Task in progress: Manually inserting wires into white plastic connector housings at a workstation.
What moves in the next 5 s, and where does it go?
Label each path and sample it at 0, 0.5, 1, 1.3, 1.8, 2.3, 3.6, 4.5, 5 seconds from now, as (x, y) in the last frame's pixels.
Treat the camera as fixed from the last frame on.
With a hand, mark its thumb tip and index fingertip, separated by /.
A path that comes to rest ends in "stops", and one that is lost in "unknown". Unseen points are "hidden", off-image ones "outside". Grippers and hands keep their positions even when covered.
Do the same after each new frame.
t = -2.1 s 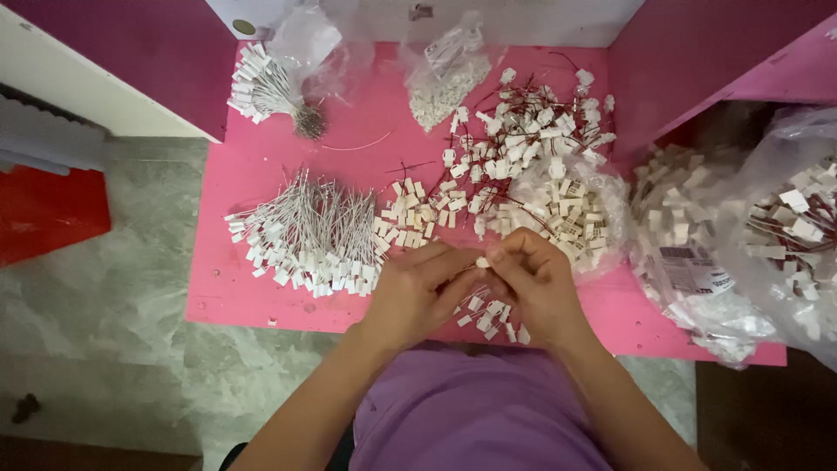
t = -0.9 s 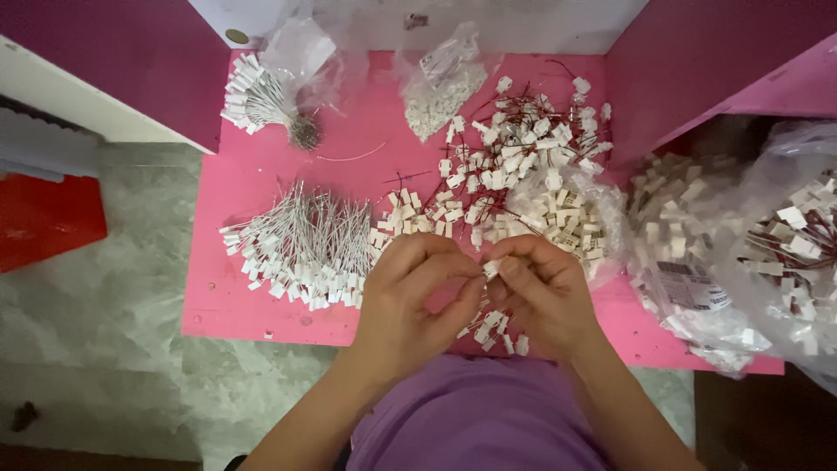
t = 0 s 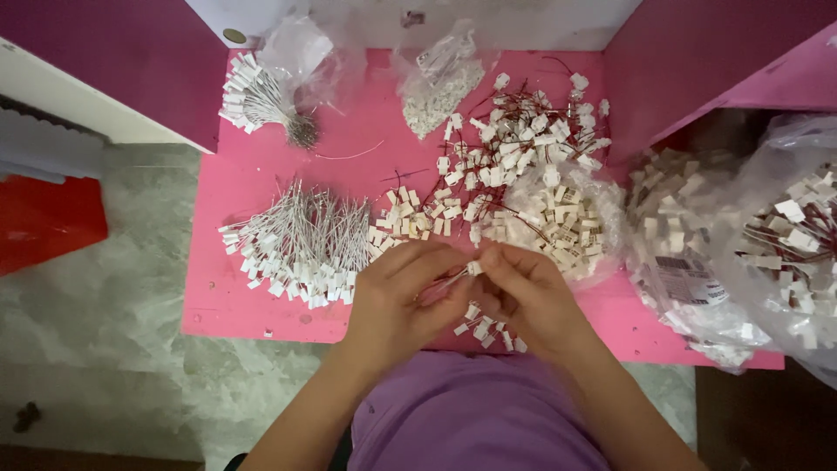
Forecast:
white connector with attached wires: (472, 270) (475, 271) (503, 284) (523, 286) hidden hidden hidden hidden hidden
red wire lead with white plug: hidden hidden hidden hidden hidden hidden (496, 258) (451, 284) (467, 264)
left hand: (467, 280)/(463, 251) (465, 287)/(464, 262) (482, 308)/(487, 295) (489, 308)/(492, 292) (421, 263)/(421, 252) (434, 266)/(425, 254) (459, 254)/(455, 228) (438, 232)/(440, 234) (474, 262)/(471, 263)
right hand: (493, 252)/(472, 266) (492, 257)/(491, 279) (516, 273)/(518, 294) (531, 274)/(538, 287) (479, 267)/(481, 261) (444, 258)/(445, 245) (508, 253)/(487, 248) (456, 300)/(457, 312) (491, 240)/(483, 243)

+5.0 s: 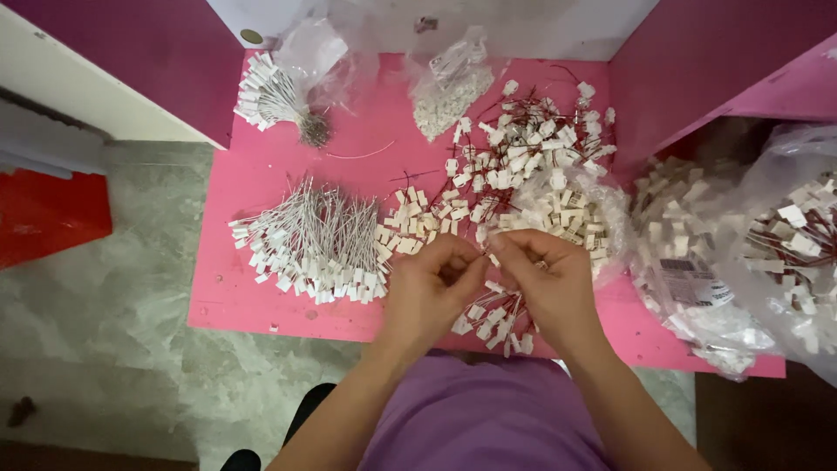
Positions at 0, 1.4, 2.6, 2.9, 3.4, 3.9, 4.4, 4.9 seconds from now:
red wire lead with white plug: (473, 266) (447, 293) (472, 277) (472, 277) (473, 308) (458, 327) (462, 321) (475, 278)
cream connector housing: hidden (503, 253) (486, 267) (480, 268) (506, 267) (477, 284) (483, 277) (489, 268)
left hand: (481, 264)/(478, 265) (461, 278)/(458, 283) (470, 278)/(474, 278) (470, 273)/(464, 277) (428, 265)/(422, 265) (463, 264)/(462, 253) (471, 264)/(477, 249) (481, 280)/(478, 262)
right hand: (498, 243)/(490, 246) (504, 259)/(490, 242) (498, 252)/(487, 261) (490, 255)/(481, 260) (504, 252)/(510, 268) (483, 268)/(478, 283) (489, 260)/(482, 268) (502, 249)/(502, 264)

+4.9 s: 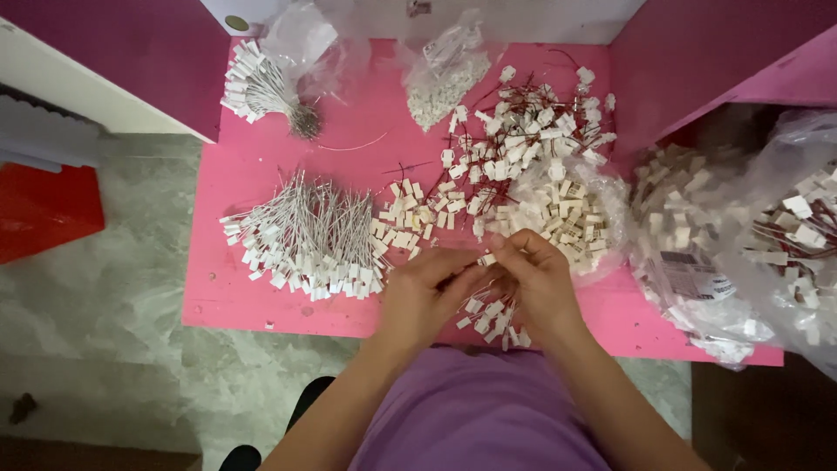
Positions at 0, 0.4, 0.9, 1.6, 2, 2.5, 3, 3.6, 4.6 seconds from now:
red wire lead with white plug: (473, 271) hidden hidden (450, 298) (406, 339) (440, 309) (423, 320) (457, 327) hidden
cream connector housing: (488, 260) (479, 264) (479, 267) (477, 267) (455, 267) (433, 267) (414, 268) (433, 272) hidden
white wire lead with white plug: hidden hidden hidden hidden hidden (397, 269) (392, 264) (378, 263) (396, 241)
left hand: (479, 273)/(476, 254) (471, 275)/(475, 252) (473, 277)/(466, 261) (377, 271)/(364, 272) (396, 279)/(395, 277) (381, 266)/(379, 268) (379, 262)/(389, 260) (374, 251)/(379, 242) (371, 206)/(381, 205)
right hand: (501, 240)/(501, 256) (495, 248)/(496, 265) (487, 250)/(489, 263) (485, 252)/(477, 255) (411, 278)/(407, 285) (426, 267)/(435, 257) (407, 276)/(421, 267) (424, 262)/(429, 264) (424, 279)/(432, 259)

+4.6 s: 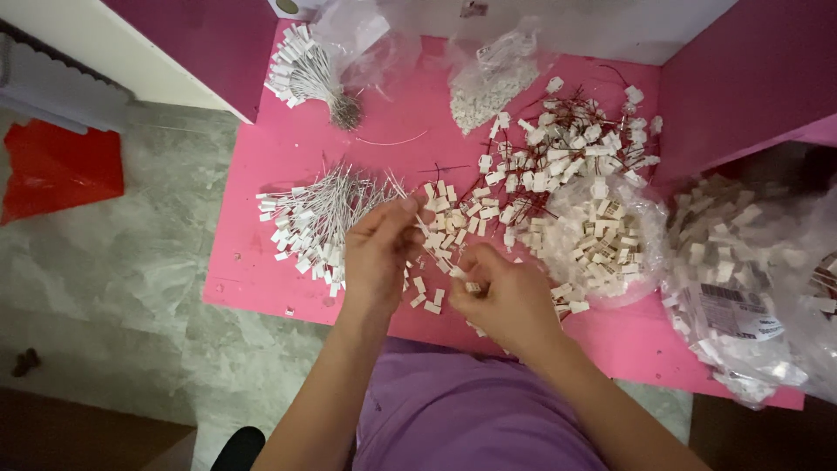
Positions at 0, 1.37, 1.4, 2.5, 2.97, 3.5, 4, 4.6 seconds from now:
white wire lead with white plug: (432, 242) (465, 300) (470, 300) (458, 331) (478, 313) (534, 307) (540, 354) (526, 293)
cream connector housing: (472, 287) (525, 284) (527, 278) (518, 291) (530, 283) (560, 309) (569, 311) (543, 302)
left hand: (410, 205)/(419, 204) (473, 254)/(479, 256) (480, 260)/(485, 263) (489, 293)/(498, 300) (491, 293)/(504, 296) (513, 323)/(513, 309) (510, 349)/(517, 353) (516, 316)/(507, 315)
right hand: (455, 284)/(465, 265) (516, 262)/(501, 248) (524, 252)/(508, 239) (514, 262)/(508, 265) (535, 254)/(522, 251) (570, 294)/(559, 289) (582, 329)/(570, 320) (557, 278)/(540, 278)

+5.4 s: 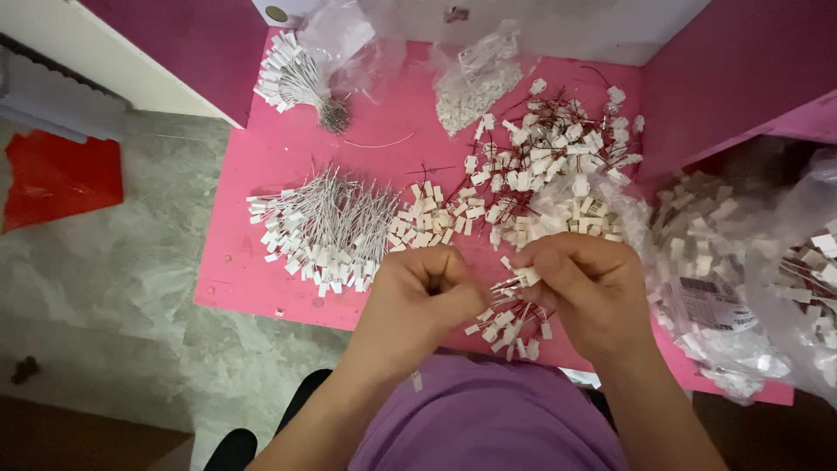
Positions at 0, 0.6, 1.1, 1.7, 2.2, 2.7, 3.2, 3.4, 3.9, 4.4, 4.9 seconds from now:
white wire lead with white plug: (497, 289) (491, 277) (488, 274) (497, 290) (492, 290) (490, 285) (469, 280) (467, 293) (466, 289) (466, 286) (471, 268)
cream connector housing: (527, 276) (521, 291) (511, 285) (525, 275) (506, 279) (496, 279) (514, 273) (512, 277) (481, 278) (489, 277) (494, 265)
left hand: (476, 298)/(462, 308) (467, 289)/(460, 297) (479, 287)/(471, 294) (478, 301)/(458, 308) (481, 292)/(478, 298) (484, 289)/(479, 295) (434, 245)/(430, 245) (448, 257)/(438, 252) (474, 256)/(472, 250) (477, 267)/(486, 251) (487, 277)/(491, 255)
right hand: (546, 257)/(529, 262) (533, 271)/(517, 263) (517, 263)/(510, 266) (545, 249)/(525, 261) (519, 261)/(507, 261) (506, 265)/(497, 258) (516, 255)/(513, 278) (516, 259)/(514, 282) (485, 263)/(484, 285) (493, 261)/(484, 270) (505, 248)/(510, 267)

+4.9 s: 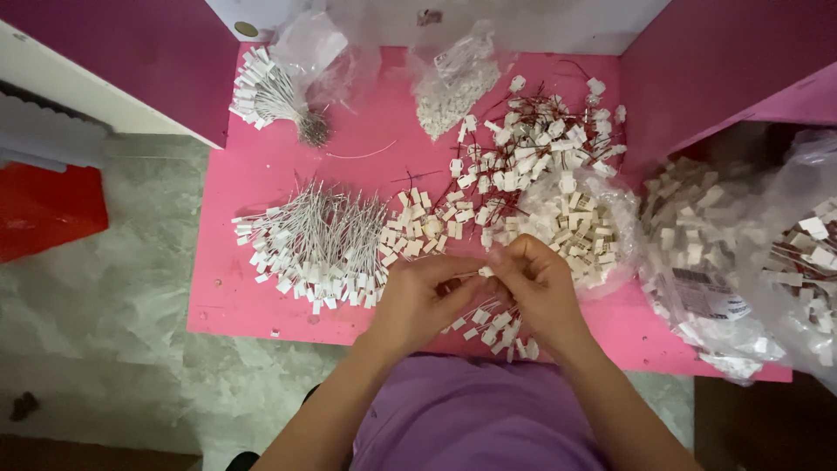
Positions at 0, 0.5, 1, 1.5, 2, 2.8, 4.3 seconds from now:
white wire lead with white plug: (464, 276) (470, 284) (512, 295) hidden hidden hidden hidden
cream connector housing: (487, 272) (481, 280) (548, 293) hidden hidden hidden hidden
red wire lead with white plug: hidden hidden hidden hidden (452, 245) (449, 290) (442, 307)
left hand: (480, 285)/(482, 263) (476, 290)/(477, 274) (399, 220)/(399, 214) (421, 202)/(424, 198) (440, 231)/(454, 232) (468, 238)/(473, 238) (434, 319)/(431, 324)
right hand: (497, 254)/(504, 272) (491, 264)/(493, 282) (556, 284)/(549, 297) (517, 265)/(513, 263) (460, 257)/(446, 266) (485, 279)/(465, 279) (475, 279)/(455, 276)

